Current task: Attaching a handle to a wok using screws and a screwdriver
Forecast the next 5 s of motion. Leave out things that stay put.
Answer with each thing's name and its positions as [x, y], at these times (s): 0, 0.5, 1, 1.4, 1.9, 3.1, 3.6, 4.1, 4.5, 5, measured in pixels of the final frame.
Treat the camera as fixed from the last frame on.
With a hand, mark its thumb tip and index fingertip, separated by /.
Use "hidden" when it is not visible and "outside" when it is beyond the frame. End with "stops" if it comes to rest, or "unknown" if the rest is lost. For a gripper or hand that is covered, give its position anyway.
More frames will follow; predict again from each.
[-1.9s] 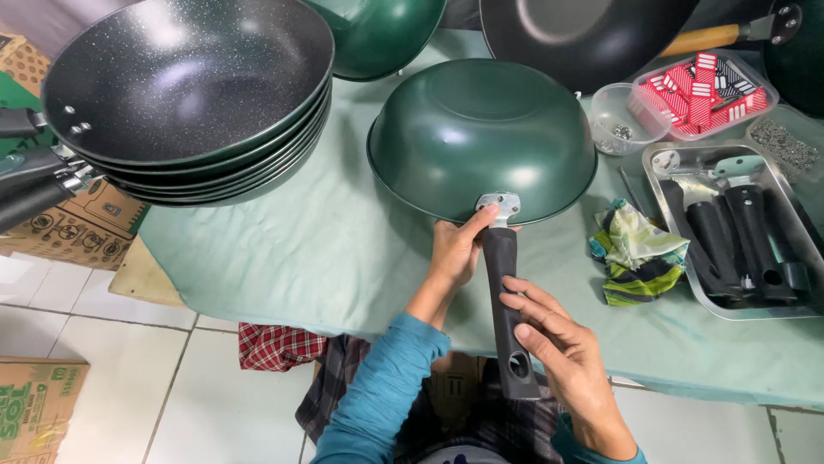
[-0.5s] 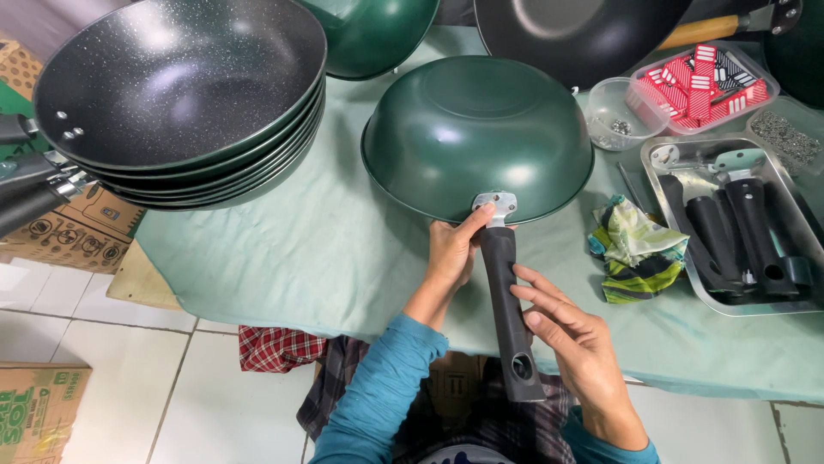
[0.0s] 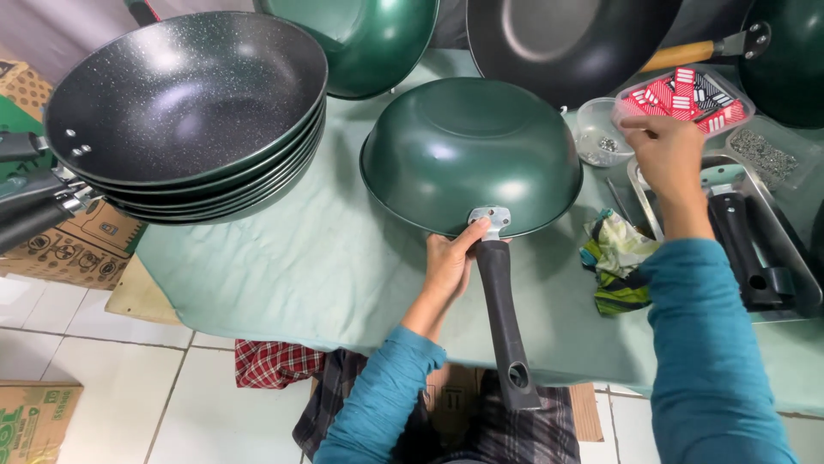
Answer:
green wok: [470, 156] [472, 148] [470, 146] [472, 146] [468, 146] [473, 141] stops
black wok handle with metal bracket: [502, 316] [502, 311] [503, 308] [501, 307] [497, 306] stops
left hand: [487, 221]/[485, 212] [499, 207]/[490, 201] [500, 202]/[491, 196] [500, 204]/[491, 201] [490, 207]/[482, 206] [495, 199]/[485, 196] [492, 201]/[484, 201] [480, 203]/[482, 221] stops
right hand: [632, 134]/[623, 122] [600, 139]/[610, 132] [610, 123]/[616, 121] [586, 199]/[580, 199] [480, 221]/[479, 209] [473, 221]/[468, 223] [495, 210]/[491, 220] [629, 126]/[630, 129] [611, 135]/[620, 119] [612, 130]/[619, 122]

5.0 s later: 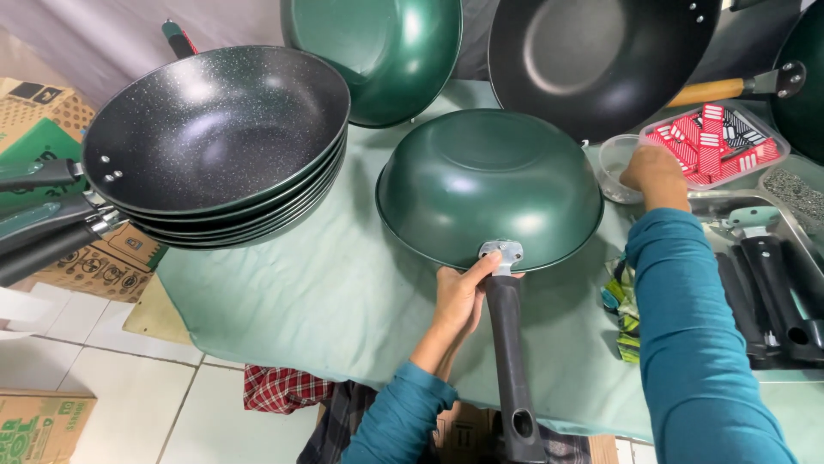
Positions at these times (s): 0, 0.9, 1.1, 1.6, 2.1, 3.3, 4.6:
left hand: [498, 253]/[502, 267] [505, 249]/[496, 245] [497, 254]/[493, 252] [493, 257]/[489, 255] [503, 252]/[497, 248] stops
right hand: [635, 171]/[641, 163] [511, 229]/[510, 222] [499, 239]/[492, 237] [495, 259]/[491, 258] [497, 251]/[492, 250] [501, 251]/[499, 254] [503, 253]/[499, 256]

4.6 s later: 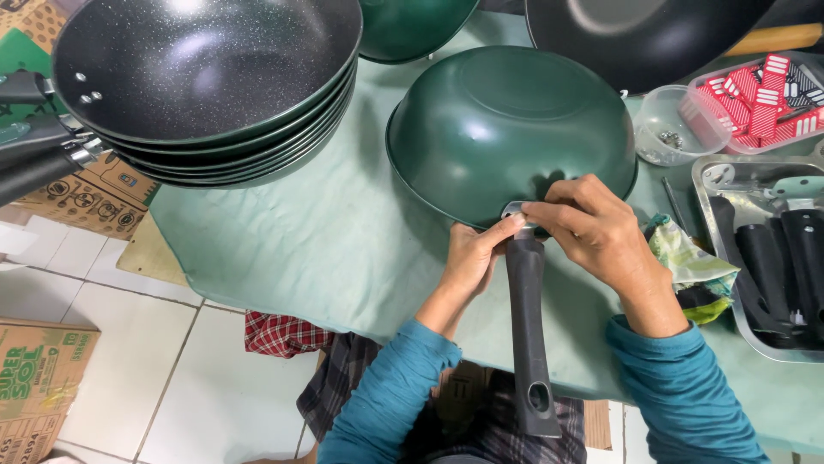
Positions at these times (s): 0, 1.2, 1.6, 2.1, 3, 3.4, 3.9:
right hand: [534, 207]/[530, 211] [582, 200]/[539, 209] [580, 203]/[539, 214] [542, 203]/[528, 205] [535, 203]/[534, 204] [534, 199]/[532, 200] [553, 183]/[554, 171]

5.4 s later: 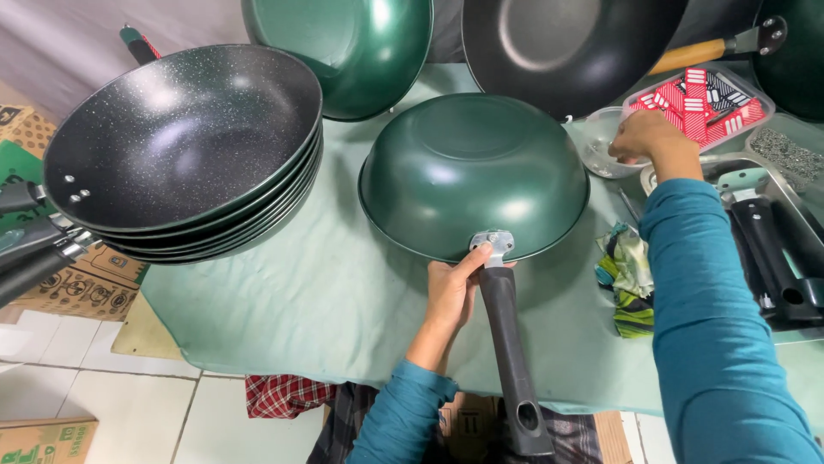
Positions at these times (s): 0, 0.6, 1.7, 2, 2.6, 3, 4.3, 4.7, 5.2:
left hand: [489, 247]/[495, 253] [502, 241]/[493, 245] [501, 242]/[493, 246] [502, 239]/[492, 241] [488, 240]/[491, 241] [502, 237]/[492, 244] [488, 238]/[482, 232] [492, 239]/[484, 231] [484, 240]/[479, 236]
right hand: [627, 152]/[623, 163] [613, 156]/[609, 151] [598, 151]/[595, 147] [600, 146]/[605, 142] [590, 229]/[588, 226] [571, 264]/[575, 259] [502, 242]/[504, 213] [501, 245]/[504, 218] [495, 250]/[498, 217]

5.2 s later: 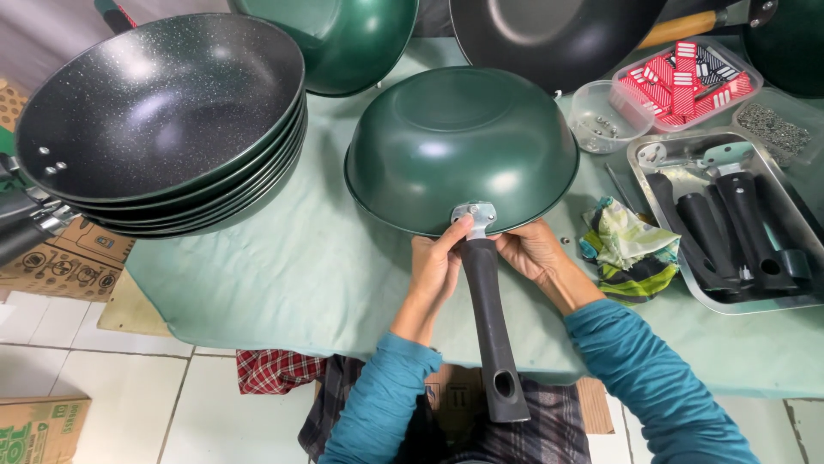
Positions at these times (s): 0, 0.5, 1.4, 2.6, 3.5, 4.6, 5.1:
small silver nut: [564, 240] hidden hidden [569, 236] hidden [481, 216] [481, 215]
right hand: [487, 228]/[491, 195] [501, 230]/[505, 198] [511, 236]/[509, 204] [574, 232]/[571, 224] [493, 218]/[492, 213] [485, 218]/[493, 206] [484, 217]/[490, 211]

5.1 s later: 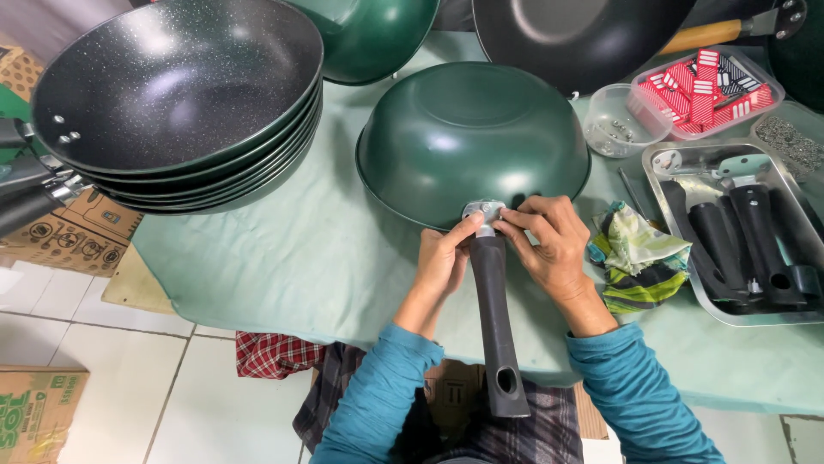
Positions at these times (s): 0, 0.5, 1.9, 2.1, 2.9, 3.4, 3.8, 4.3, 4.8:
right hand: [498, 217]/[504, 211] [508, 219]/[508, 212] [500, 222]/[508, 215] [498, 222]/[509, 216] [544, 229]/[509, 214] [549, 231]/[512, 233] [545, 231]/[511, 225] [543, 230]/[511, 223] [511, 227]/[514, 212]

